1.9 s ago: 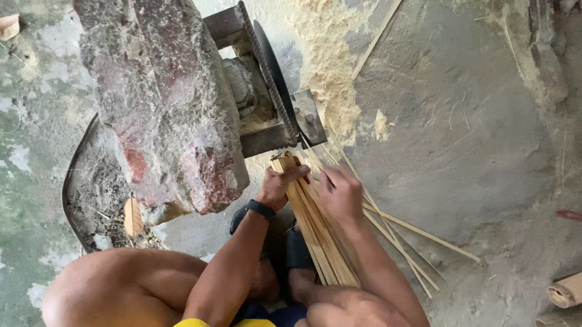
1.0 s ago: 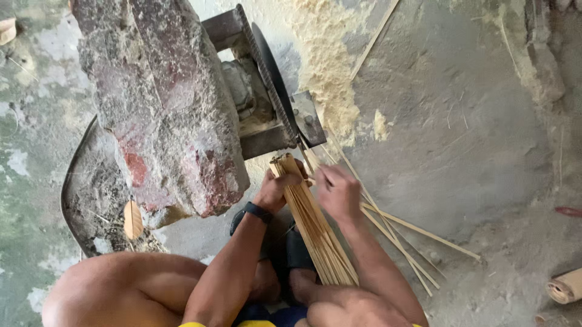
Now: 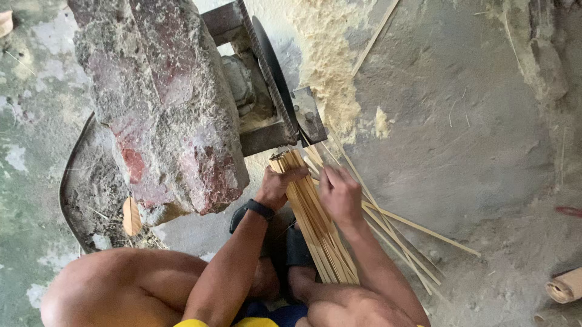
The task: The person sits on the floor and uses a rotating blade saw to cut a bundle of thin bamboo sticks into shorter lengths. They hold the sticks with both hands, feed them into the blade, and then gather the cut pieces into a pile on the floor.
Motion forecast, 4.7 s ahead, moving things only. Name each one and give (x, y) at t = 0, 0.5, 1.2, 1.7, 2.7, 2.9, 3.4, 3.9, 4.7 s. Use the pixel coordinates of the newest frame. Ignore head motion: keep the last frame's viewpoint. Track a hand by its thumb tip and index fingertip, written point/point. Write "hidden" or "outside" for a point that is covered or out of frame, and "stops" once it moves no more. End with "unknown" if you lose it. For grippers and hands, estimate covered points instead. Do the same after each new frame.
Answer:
thin bamboo stick: (347, 207) (385, 224) stops
right hand: (322, 167)/(321, 165) (327, 186)/(333, 169) (323, 187)/(321, 184) (318, 163)/(317, 157) (324, 169)/(325, 167) (308, 153)/(310, 150) (321, 176)/(321, 174) (328, 173)/(332, 164) (324, 187)/(330, 177)

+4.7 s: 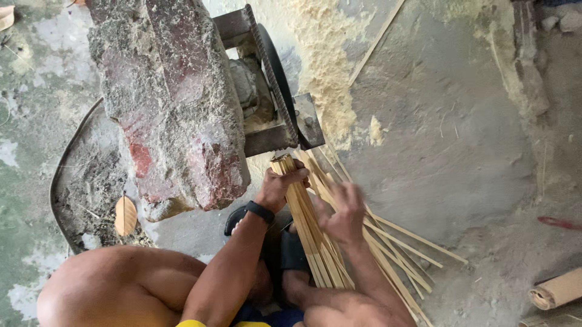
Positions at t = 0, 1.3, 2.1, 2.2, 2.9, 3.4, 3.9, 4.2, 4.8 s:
left hand: (305, 171)/(303, 166) (302, 174)/(302, 168) (301, 172)/(302, 167) (302, 173)/(304, 165) (304, 180)/(310, 173) (309, 180)/(306, 178) (304, 175)/(304, 168) stops
right hand: (320, 192)/(326, 183) (322, 173)/(321, 165) (316, 175)/(317, 171) (321, 186)/(322, 181) (314, 165)/(315, 165) (322, 197)/(327, 190) (315, 168)/(315, 164) (316, 168)/(315, 168) (308, 157)/(310, 152)

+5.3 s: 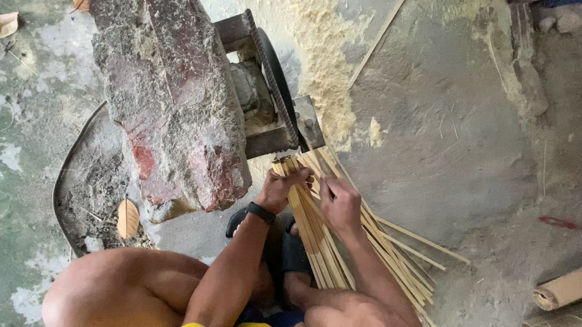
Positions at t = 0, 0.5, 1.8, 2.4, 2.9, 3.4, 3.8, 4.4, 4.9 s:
right hand: (320, 180)/(319, 173) (325, 184)/(331, 177) (320, 174)/(320, 172) (311, 159)/(310, 154) (317, 176)/(317, 168) (322, 194)/(325, 185) (321, 175)/(320, 171) (326, 194)/(327, 189) (320, 173)/(317, 173)

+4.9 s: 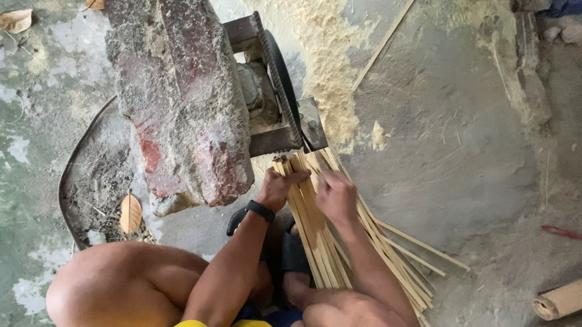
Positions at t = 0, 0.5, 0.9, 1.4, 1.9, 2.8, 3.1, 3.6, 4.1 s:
right hand: (322, 175)/(320, 175) (316, 171)/(316, 167) (329, 190)/(332, 181) (314, 161)/(314, 158) (319, 176)/(319, 169) (313, 162)/(314, 155) (324, 192)/(323, 190) (318, 168)/(317, 163) (315, 166)/(315, 156)

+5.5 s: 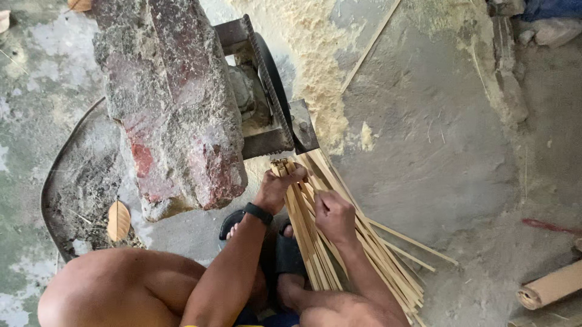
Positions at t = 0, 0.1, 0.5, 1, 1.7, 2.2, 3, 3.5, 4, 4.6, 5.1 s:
right hand: (317, 192)/(317, 191) (313, 183)/(312, 178) (312, 178)/(314, 171) (300, 158)/(301, 158) (304, 163)/(302, 165) (310, 184)/(310, 181) (311, 198)/(312, 194) (307, 167)/(308, 163) (318, 195)/(318, 192) (320, 195)/(322, 185) (308, 168)/(306, 166)

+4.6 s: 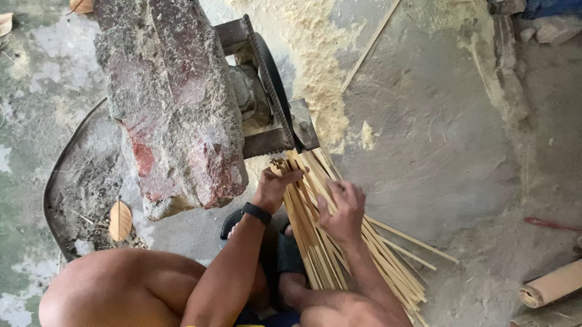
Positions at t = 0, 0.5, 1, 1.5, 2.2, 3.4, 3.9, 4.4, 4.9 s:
bundle of bamboo sticks: (307, 225) (306, 225) (304, 224) (305, 226) (305, 226) (299, 223) (302, 224) (303, 224) (294, 227)
left hand: (300, 172)/(300, 168) (299, 171)/(299, 171) (300, 174)/(302, 165) (304, 173)/(302, 165) (303, 173)/(301, 169) (299, 176)/(298, 171) (305, 173)/(302, 171) (300, 174)/(301, 173) (284, 174)/(287, 168)
right hand: (321, 194)/(323, 184) (308, 167)/(307, 166) (309, 173)/(308, 169) (322, 194)/(323, 189) (316, 197)/(319, 190) (308, 164)/(307, 162) (318, 186)/(318, 186) (312, 171)/(312, 168) (313, 189)/(320, 184)

